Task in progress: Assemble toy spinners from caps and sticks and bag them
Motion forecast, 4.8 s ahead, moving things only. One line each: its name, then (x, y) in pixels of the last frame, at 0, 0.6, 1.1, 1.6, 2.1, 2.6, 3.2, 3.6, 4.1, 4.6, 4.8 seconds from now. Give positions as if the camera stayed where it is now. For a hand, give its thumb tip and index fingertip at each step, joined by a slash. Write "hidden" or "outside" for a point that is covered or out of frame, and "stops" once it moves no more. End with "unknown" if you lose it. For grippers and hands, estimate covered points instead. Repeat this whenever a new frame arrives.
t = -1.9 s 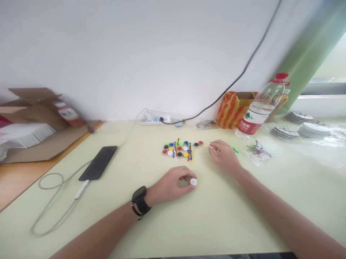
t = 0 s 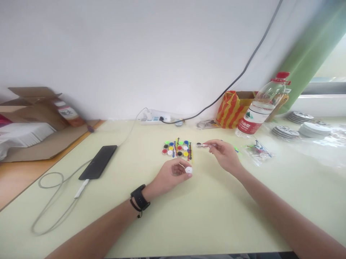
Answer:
white round cap: (189, 170) (185, 166) (185, 164) (185, 166) (185, 165) (184, 166) (187, 168) (186, 165) stops
white arrow stick: (206, 146) (188, 168) (182, 160) (183, 162) (181, 166) (181, 168) (186, 173) (189, 168) (189, 170) (187, 165) (187, 168)
left hand: (194, 175)/(191, 170) (192, 171)/(189, 166) (189, 168)/(188, 163) (188, 169)/(190, 164) (189, 168)/(190, 165) (189, 168)/(187, 167) (188, 169)/(189, 169) (187, 168)/(187, 162) (186, 168)/(186, 162) (186, 166)/(187, 161) (185, 164)/(188, 161)
right hand: (210, 146)/(206, 146) (199, 156)/(193, 159) (192, 166)/(189, 165) (197, 170)/(190, 169) (197, 169)/(190, 171) (191, 166)/(191, 172) (194, 163)/(194, 163) (201, 161)/(200, 146) (199, 161)/(209, 178) (197, 163)/(200, 174) (196, 164)/(199, 174)

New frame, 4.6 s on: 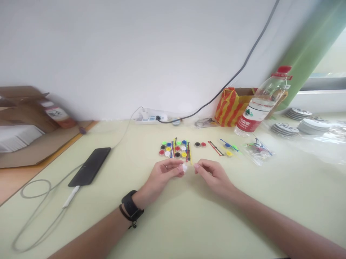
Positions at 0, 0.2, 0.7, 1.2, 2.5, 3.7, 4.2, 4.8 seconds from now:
white round cap: (185, 167) (185, 166) (188, 168) (191, 172) hidden hidden hidden (227, 146)
white arrow stick: (185, 167) (185, 171) (188, 169) (193, 172) hidden hidden hidden (227, 146)
red round cap: (203, 144) (203, 144) (203, 144) (203, 144) (203, 144) (203, 144) (203, 144) (197, 173)
red arrow stick: (214, 148) (214, 148) (214, 148) (214, 148) (214, 148) (213, 147) (213, 147) (204, 169)
left hand: (184, 168)/(185, 163) (183, 166)/(186, 163) (186, 170)/(187, 165) (189, 175)/(188, 165) (188, 170)/(187, 174) (188, 171)/(187, 175) (189, 171)/(188, 175) (192, 185)/(192, 172)
right hand: (195, 165)/(199, 177) (195, 166)/(198, 176) (192, 171)/(193, 179) (193, 169)/(195, 175) (215, 152)/(214, 155) (218, 149)/(213, 147) (217, 150)/(212, 150) (213, 167)/(212, 171)

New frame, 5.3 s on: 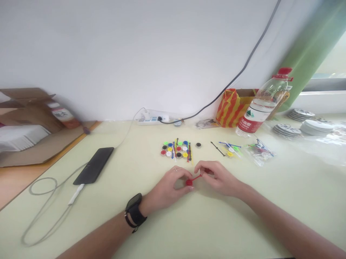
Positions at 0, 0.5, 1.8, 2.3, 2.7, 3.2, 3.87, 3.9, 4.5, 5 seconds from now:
red round cap: (189, 183) (184, 174) (184, 167) (185, 169) (184, 146) (182, 136) (182, 152) (182, 154) (185, 153) (188, 156)
red arrow stick: (198, 176) (182, 174) (179, 168) (181, 171) (183, 145) (182, 135) (181, 153) (180, 155) (185, 151) (188, 155)
left hand: (193, 188)/(193, 183) (191, 177)/(191, 174) (189, 174)/(190, 172) (191, 174)/(190, 171) (191, 154)/(190, 150) (188, 143)/(186, 141) (184, 152)/(185, 153) (184, 154)/(186, 153) (184, 155)/(184, 153) (188, 159)/(188, 155)
right hand: (203, 174)/(198, 177) (192, 176)/(189, 175) (194, 173)/(186, 174) (193, 173)/(192, 173) (197, 150)/(195, 152) (191, 141)/(192, 143) (192, 151)/(192, 152) (193, 152)/(192, 153) (197, 156)/(197, 144) (194, 158)/(195, 163)

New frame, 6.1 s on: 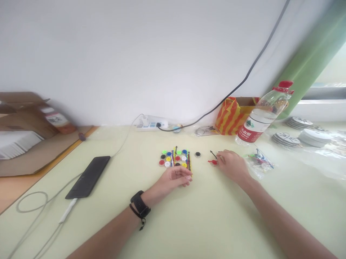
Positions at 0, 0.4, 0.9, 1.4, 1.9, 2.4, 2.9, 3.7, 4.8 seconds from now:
black round cap: (198, 153) (198, 153) (198, 153) (198, 153) (198, 153) (198, 153) (198, 153) (198, 153) (192, 187)
black arrow stick: (214, 155) (214, 156) (221, 151) (213, 157) (213, 151) (206, 158) (204, 155) (205, 156) (198, 175)
left hand: (192, 178)/(193, 177) (192, 178)/(193, 177) (192, 179)/(193, 177) (192, 179)/(193, 178) (193, 179)/(193, 178) (194, 180)/(193, 178) (194, 179)/(193, 179) (194, 179)/(194, 179) (200, 193)/(194, 188)
right hand: (221, 159)/(219, 163) (220, 160)/(218, 162) (223, 151)/(224, 153) (211, 159)/(213, 162) (215, 157)/(213, 156) (208, 162)/(202, 160) (213, 161)/(205, 156) (213, 162)/(204, 157) (206, 172)/(202, 174)

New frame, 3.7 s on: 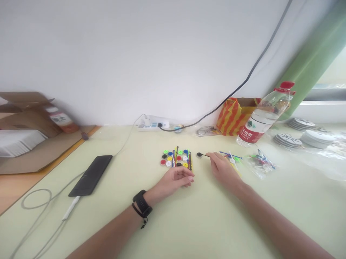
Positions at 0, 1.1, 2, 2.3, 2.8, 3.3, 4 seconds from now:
black round cap: (199, 154) (193, 186) (190, 171) (189, 169) (188, 169) (186, 171) (190, 173)
black arrow stick: (206, 155) (199, 175) (196, 174) (189, 171) (187, 171) (184, 172) (190, 175)
left hand: (195, 178)/(195, 178) (201, 192)/(195, 187) (196, 179)/(196, 171) (193, 175)/(194, 167) (193, 175)/(192, 168) (191, 173)/(188, 171) (189, 174)/(190, 171)
right hand: (214, 162)/(205, 156) (207, 171)/(203, 174) (197, 175)/(196, 174) (199, 171)/(197, 169) (198, 172)/(196, 172) (196, 175)/(194, 176) (201, 170)/(200, 157)

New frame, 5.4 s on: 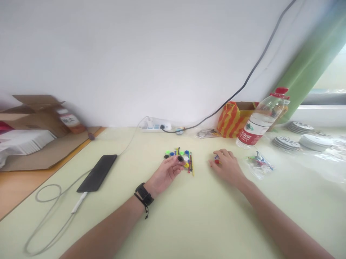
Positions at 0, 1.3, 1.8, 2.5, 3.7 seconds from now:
red round cap: (217, 162) hidden (211, 199) stops
red arrow stick: (217, 161) hidden (216, 205) stops
black round cap: (181, 158) (180, 158) (184, 169) hidden (181, 202)
black arrow stick: (181, 158) (180, 158) (185, 170) (177, 210) (177, 210)
blue spinner: hidden (198, 186) (190, 194) stops
green spinner: hidden (206, 185) (201, 196) (206, 189) (199, 189)
yellow spinner: hidden hidden hidden (214, 192) (222, 200)
left hand: (178, 157)/(180, 160) (178, 160)/(177, 156) (184, 163)/(186, 166) (200, 190)/(195, 182) (187, 159)/(185, 147)
right hand: (213, 162)/(214, 155) (201, 191)/(196, 188) (198, 194)/(198, 182) (217, 205)/(209, 189) (188, 158)/(187, 146)

